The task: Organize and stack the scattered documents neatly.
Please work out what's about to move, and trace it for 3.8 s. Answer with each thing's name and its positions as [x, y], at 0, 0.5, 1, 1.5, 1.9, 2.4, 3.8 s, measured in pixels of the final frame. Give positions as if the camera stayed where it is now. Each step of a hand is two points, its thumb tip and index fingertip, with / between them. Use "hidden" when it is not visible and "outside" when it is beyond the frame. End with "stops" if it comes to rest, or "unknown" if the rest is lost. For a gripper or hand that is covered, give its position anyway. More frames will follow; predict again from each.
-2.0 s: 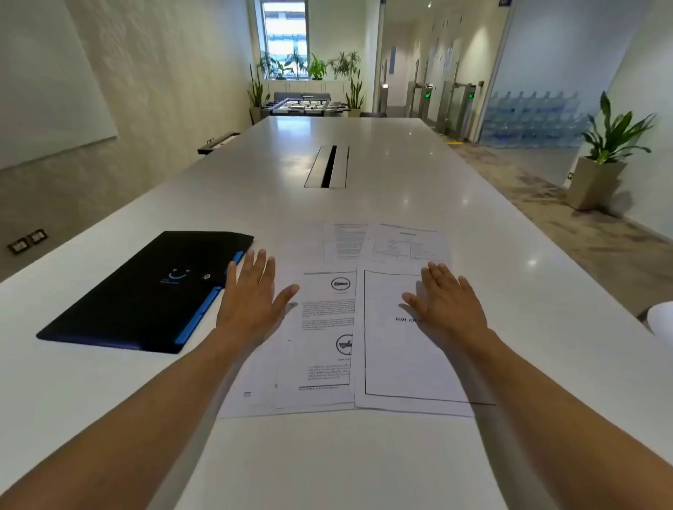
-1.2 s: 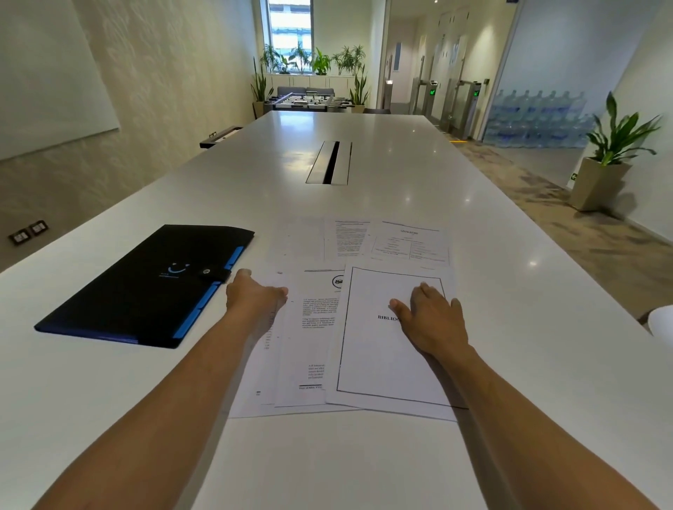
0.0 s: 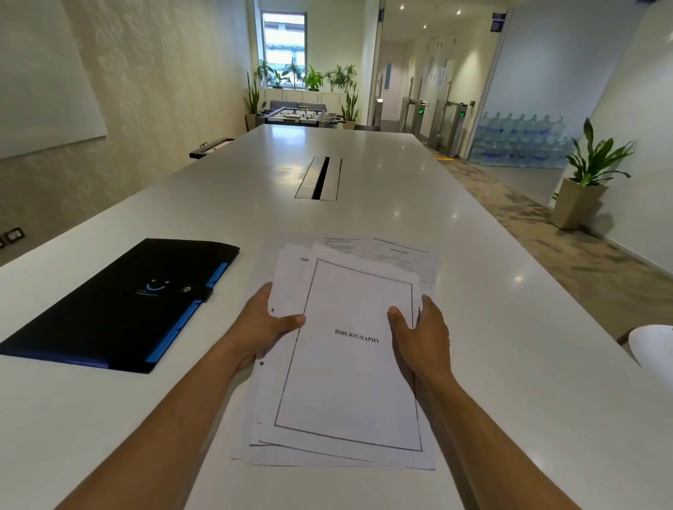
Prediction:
stack of papers with Bibliography cover: [349, 349] [347, 285] [354, 261] [359, 241] [360, 253] [357, 254] [373, 316]
bunch of loose printed sheets: [379, 253] hidden hidden hidden hidden hidden [297, 267]
left hand: [306, 316]/[294, 286] [297, 255]/[285, 226] [319, 233]/[303, 204] [311, 211]/[305, 191] [318, 240]/[308, 223] [313, 246]/[309, 233] [283, 288]/[265, 273]
right hand: [393, 307]/[423, 297] [387, 274]/[394, 251] [391, 254]/[410, 226] [405, 245]/[414, 217] [394, 273]/[410, 247] [395, 275]/[399, 259] [408, 305]/[407, 298]

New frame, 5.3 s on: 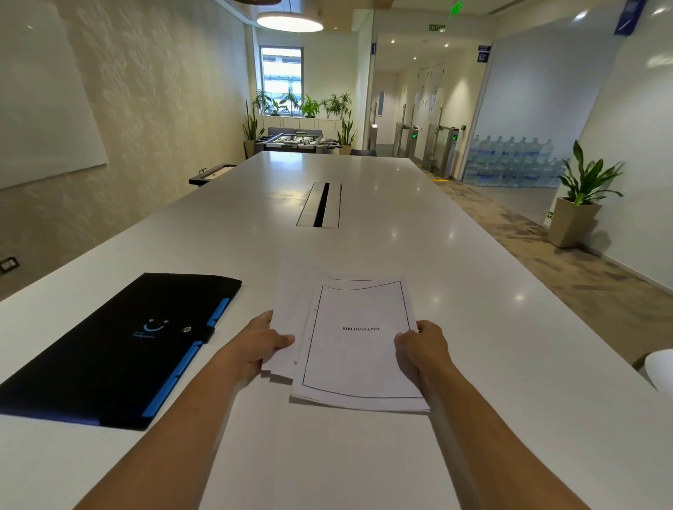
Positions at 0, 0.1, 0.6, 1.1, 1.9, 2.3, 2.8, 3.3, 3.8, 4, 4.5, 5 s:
stack of papers with Bibliography cover: [359, 339] [355, 339] [348, 333] [362, 301] [358, 294] [361, 290] [363, 287] [359, 283] [358, 261] [353, 268] [362, 290] [369, 311]
bunch of loose printed sheets: [292, 310] [295, 308] [306, 267] [323, 190] hidden hidden hidden hidden hidden hidden hidden hidden
left hand: [294, 337]/[292, 320] [297, 325]/[284, 315] [303, 346]/[297, 321] [309, 320]/[302, 290] [327, 258]/[305, 231] [328, 260]/[326, 248] [329, 299]/[315, 279] [332, 306]/[319, 293] [342, 289]/[332, 280] [342, 299]/[333, 291] [323, 305]/[305, 294] [299, 286]/[294, 276]
right hand: [405, 338]/[402, 335] [398, 337]/[403, 329] [396, 336]/[418, 326] [400, 298]/[404, 276] [406, 287]/[413, 255] [394, 295]/[400, 265] [393, 315]/[403, 289] [387, 336]/[390, 311] [392, 317]/[400, 309] [392, 321]/[400, 300] [419, 321]/[426, 305] [430, 307]/[431, 295]

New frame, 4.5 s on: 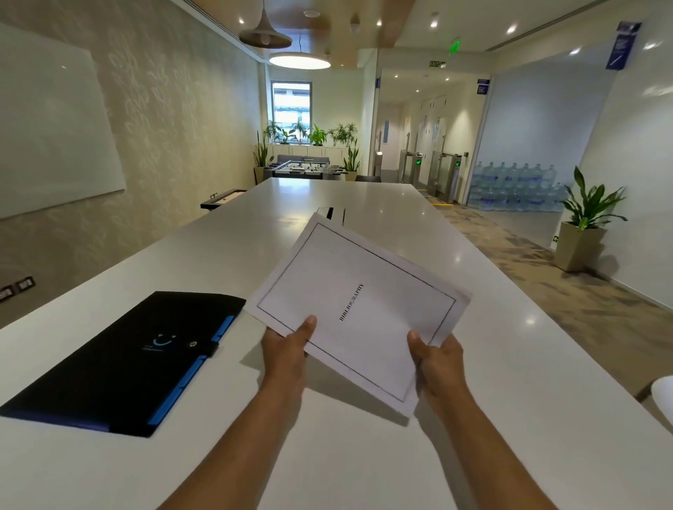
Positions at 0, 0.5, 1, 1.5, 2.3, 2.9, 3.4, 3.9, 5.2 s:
stack of papers with Bibliography cover: [355, 307] [361, 327] [360, 318] [359, 322] [373, 313] [339, 286] [345, 291] [342, 302] [332, 365]
left hand: [318, 321]/[302, 310] [297, 302]/[293, 293] [303, 295]/[270, 247] [292, 286]/[284, 255] [296, 310]/[285, 302] [312, 293]/[294, 282] [310, 277]/[307, 263] [311, 305]/[303, 291] [297, 353]/[288, 328]
right hand: [409, 337]/[416, 322] [418, 323]/[419, 312] [418, 307]/[460, 263] [432, 305]/[453, 263] [437, 329]/[440, 314] [376, 348]/[388, 328] [389, 296]/[393, 276] [380, 324]/[386, 303] [382, 376]/[387, 359]

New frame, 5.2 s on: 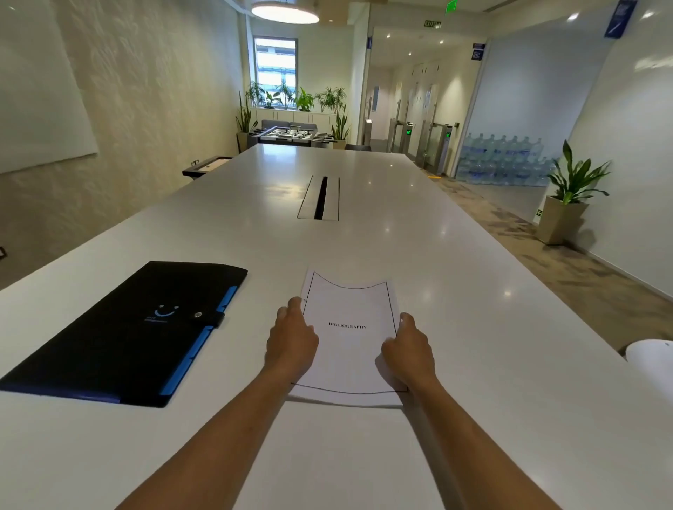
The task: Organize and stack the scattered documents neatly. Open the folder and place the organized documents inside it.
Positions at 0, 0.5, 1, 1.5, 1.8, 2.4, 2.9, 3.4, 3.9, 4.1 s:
black and blue snap folder: [143, 326] [143, 326] [143, 326] [147, 330] [175, 331] [177, 332] [176, 332] [174, 334] [199, 324] [197, 323]
left hand: [308, 323]/[297, 299] [305, 331]/[301, 325] [239, 304]/[231, 290] [198, 322]/[187, 306] [227, 325]/[218, 307] [227, 331]/[221, 307] [248, 325]/[221, 305] [249, 327]/[246, 303] [213, 280]/[214, 275] [243, 315]/[206, 268]
right hand: [395, 344]/[398, 328] [394, 344]/[398, 348] [329, 324]/[337, 308] [238, 328]/[243, 314] [236, 327]/[243, 325] [226, 318]/[232, 312] [252, 308]/[256, 296] [256, 320]/[263, 301] [265, 317]/[263, 302] [267, 308]/[263, 292]

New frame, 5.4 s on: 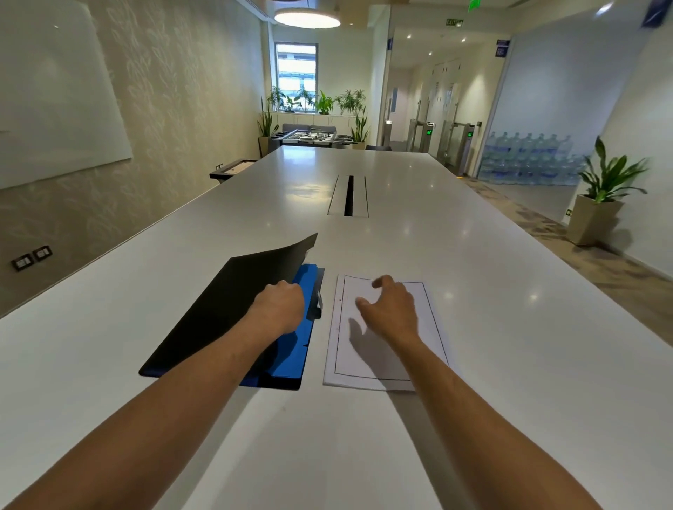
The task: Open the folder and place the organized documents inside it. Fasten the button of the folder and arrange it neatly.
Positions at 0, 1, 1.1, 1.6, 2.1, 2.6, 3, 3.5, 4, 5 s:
stack of papers with Bibliography cover: [383, 330] [388, 328] [388, 328] [393, 320] [377, 276] [344, 311] [348, 320] [353, 383] hidden hidden
black and blue snap folder: [247, 313] [254, 318] [254, 318] [253, 317] [256, 310] [258, 319] [305, 326] [307, 330] stops
left hand: [292, 304]/[289, 304] [337, 335]/[306, 319] [337, 336]/[306, 319] [331, 312]/[304, 323] [299, 301]/[297, 301] [316, 304]/[310, 306] [350, 298]/[343, 289] [364, 299]/[370, 282] [383, 341]/[359, 325] [360, 327]/[359, 319]
right hand: [358, 297]/[374, 282] [422, 303]/[436, 318] [422, 309]/[432, 319] [432, 318]/[430, 303] [415, 284]/[426, 258] [367, 305]/[369, 286] [328, 315]/[337, 302] [361, 305]/[364, 302] [387, 307]/[394, 300] [362, 329]/[359, 319]

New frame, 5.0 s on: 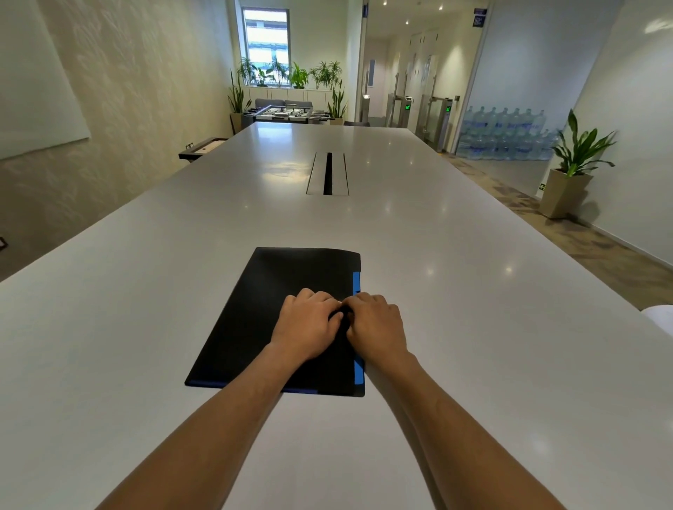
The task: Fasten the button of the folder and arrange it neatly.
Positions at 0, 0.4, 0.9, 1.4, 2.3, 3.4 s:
black and blue snap folder: [291, 319] [292, 319] [296, 317] [306, 287] [288, 222] [290, 215]
left hand: [344, 310]/[343, 301] [334, 306]/[331, 297] [281, 302]/[250, 283] [267, 272]/[251, 259] [253, 225]/[251, 216] [270, 231]/[264, 227]
right hand: [346, 311]/[342, 301] [348, 312]/[360, 291] [342, 319]/[363, 307] [347, 301]/[361, 282] [317, 229]/[328, 223] [306, 233]/[312, 238]

